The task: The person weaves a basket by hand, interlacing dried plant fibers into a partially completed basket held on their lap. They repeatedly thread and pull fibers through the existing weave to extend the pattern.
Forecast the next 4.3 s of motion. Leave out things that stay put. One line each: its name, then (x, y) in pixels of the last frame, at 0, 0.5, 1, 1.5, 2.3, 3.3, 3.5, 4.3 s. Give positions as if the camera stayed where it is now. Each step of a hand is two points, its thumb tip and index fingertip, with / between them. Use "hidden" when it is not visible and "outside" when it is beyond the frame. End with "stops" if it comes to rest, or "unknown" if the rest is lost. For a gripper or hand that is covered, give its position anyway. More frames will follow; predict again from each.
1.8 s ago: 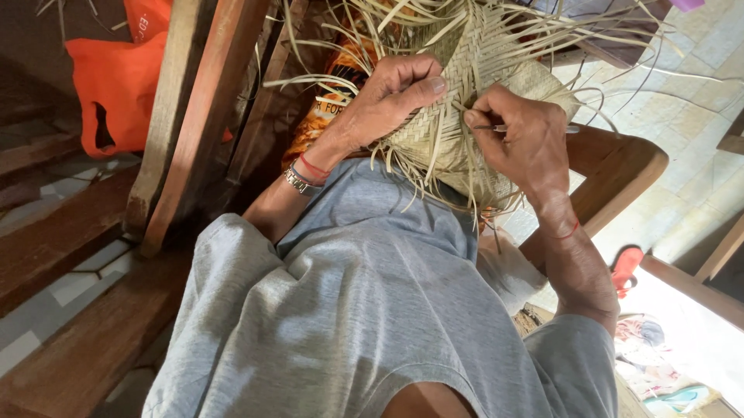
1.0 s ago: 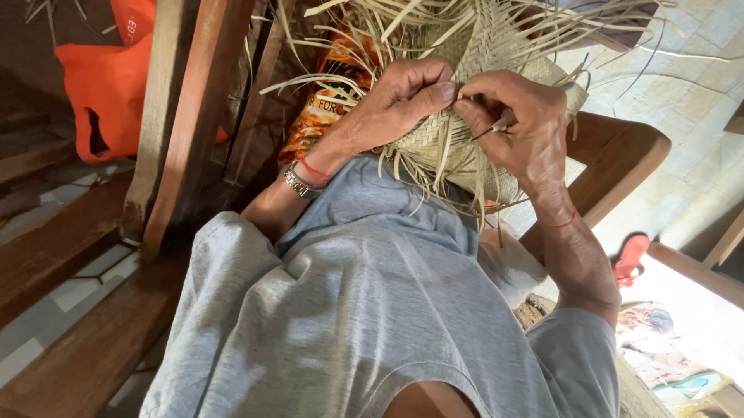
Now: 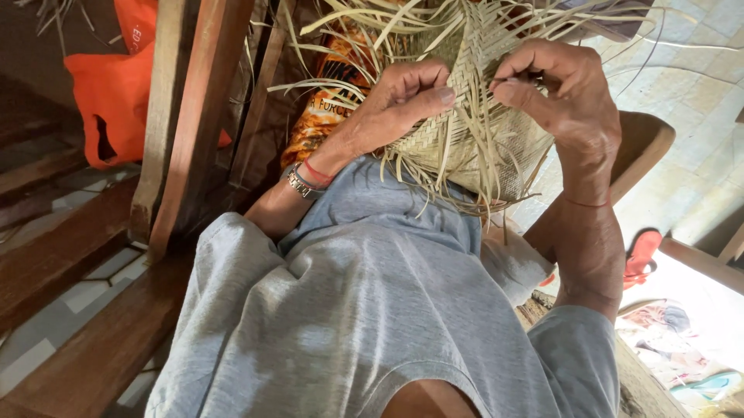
partly woven straw basket: (477, 87) (475, 76) (469, 74) (470, 70) (485, 70) (492, 84) stops
long thin metal weaving tool: (535, 79) (572, 87) (584, 88) (579, 88) (482, 139) (477, 164) (483, 158) hidden
left hand: (457, 93)/(422, 108) (447, 95)/(411, 107) (442, 89)/(411, 106) (439, 81)/(415, 104) (436, 95)/(417, 116) (433, 82)/(419, 113) (442, 99)/(417, 118) (437, 91)/(421, 118)
right hand: (488, 85)/(495, 83) (479, 86)/(492, 83) (479, 77)/(491, 93) (483, 81)/(500, 78) (460, 114)/(459, 131) (444, 140)/(449, 146) (453, 137)/(455, 144) (471, 158)/(478, 155)

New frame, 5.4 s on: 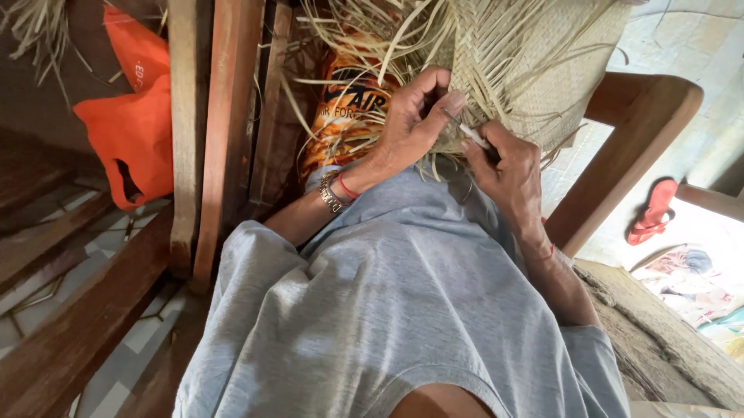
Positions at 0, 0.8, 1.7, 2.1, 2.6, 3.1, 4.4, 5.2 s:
partly woven straw basket: (514, 64) (518, 73) (526, 80) (530, 83) (544, 85) (546, 84) (541, 69) (526, 67)
long thin metal weaving tool: (477, 138) (477, 141) (489, 152) (501, 141) (529, 133) (536, 134) (609, 104) (590, 90)
left hand: (460, 95)/(440, 111) (456, 91)/(453, 107) (468, 104)/(458, 118) (476, 117)/(465, 124) (490, 126)/(472, 131) (489, 128)/(483, 124) (490, 122)/(490, 113) (482, 117)/(481, 115)
right hand: (464, 140)/(479, 152) (466, 142)/(482, 157) (494, 138)/(495, 116) (493, 134)/(502, 138) (507, 136)/(510, 145) (505, 137)/(513, 142) (571, 82)/(530, 92) (594, 93)/(518, 91)

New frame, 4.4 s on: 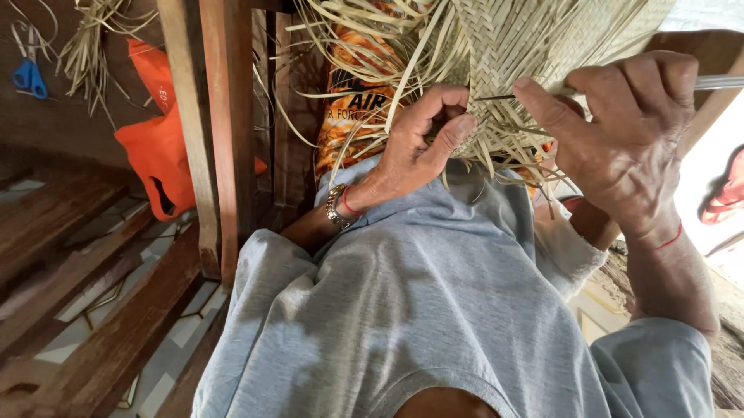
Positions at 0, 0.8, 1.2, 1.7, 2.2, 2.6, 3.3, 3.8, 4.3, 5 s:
partly woven straw basket: (521, 58) (504, 58) (496, 53) (486, 55) stops
long thin metal weaving tool: (604, 89) (585, 73) (575, 64) (565, 62) (572, 72) (571, 80) (575, 60) (572, 65) (574, 62) (548, 104)
left hand: (469, 121)/(472, 110) (461, 116)/(462, 114) (459, 114)/(454, 118) (456, 114)/(450, 118) (458, 107)/(451, 117) (461, 109)/(455, 119) (460, 105)/(454, 114) (459, 107)/(452, 115) (462, 109)/(453, 117) (453, 97)/(449, 98)
right hand: (561, 67)/(510, 84) (590, 76)/(504, 82) (557, 50)/(500, 79) (545, 71)/(489, 80) (546, 63)/(494, 83) (506, 89)/(495, 84) (533, 46)/(514, 71) (540, 60)/(508, 73) (537, 60)/(509, 85) (501, 88)/(512, 90)

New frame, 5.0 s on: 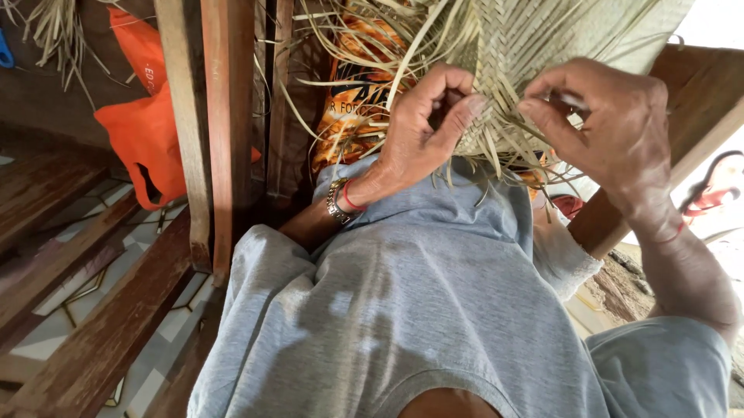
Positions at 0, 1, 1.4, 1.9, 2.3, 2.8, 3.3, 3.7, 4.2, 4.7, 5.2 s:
long thin metal weaving tool: (572, 114) (604, 65) (603, 59) (603, 52) (603, 52) (612, 86) (576, 109) (607, 68) (603, 80) stops
left hand: (477, 101)/(472, 102) (467, 96)/(469, 105) (473, 101)/(472, 113) (478, 100)/(474, 112) (480, 104)/(476, 116) (495, 125)/(479, 133) (471, 96)/(470, 106) (471, 99)/(463, 112) (468, 93)/(462, 114) (473, 98)/(468, 115) (477, 101)/(464, 122)
right hand: (525, 94)/(535, 95) (510, 79)/(538, 77) (504, 78)/(530, 76) (510, 77)/(532, 69) (503, 91)/(529, 82) (507, 99)/(528, 103) (512, 104)/(534, 92) (502, 90)/(544, 80) (504, 92)/(539, 99) (505, 87)/(542, 103) (507, 95)/(535, 95)

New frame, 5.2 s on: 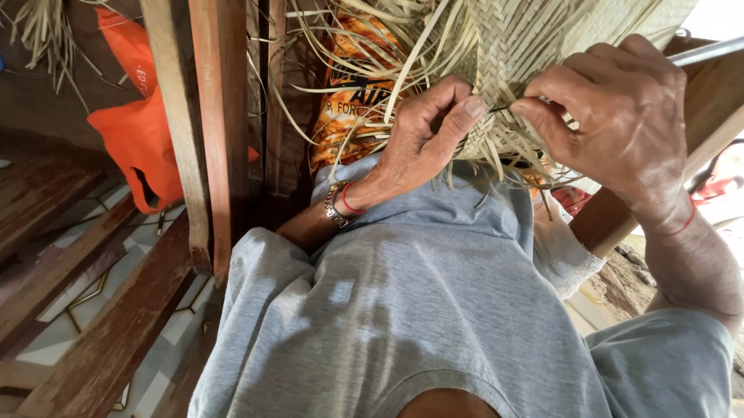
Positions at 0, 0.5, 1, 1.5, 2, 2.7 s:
long thin metal weaving tool: (610, 77) (611, 80) (616, 70) (586, 61) (590, 65) (593, 76)
right hand: (508, 96)/(536, 95) (512, 90)/(536, 96) (514, 77)/(547, 100) (512, 83)/(524, 91) (511, 82)/(530, 101) (517, 97)/(544, 118)

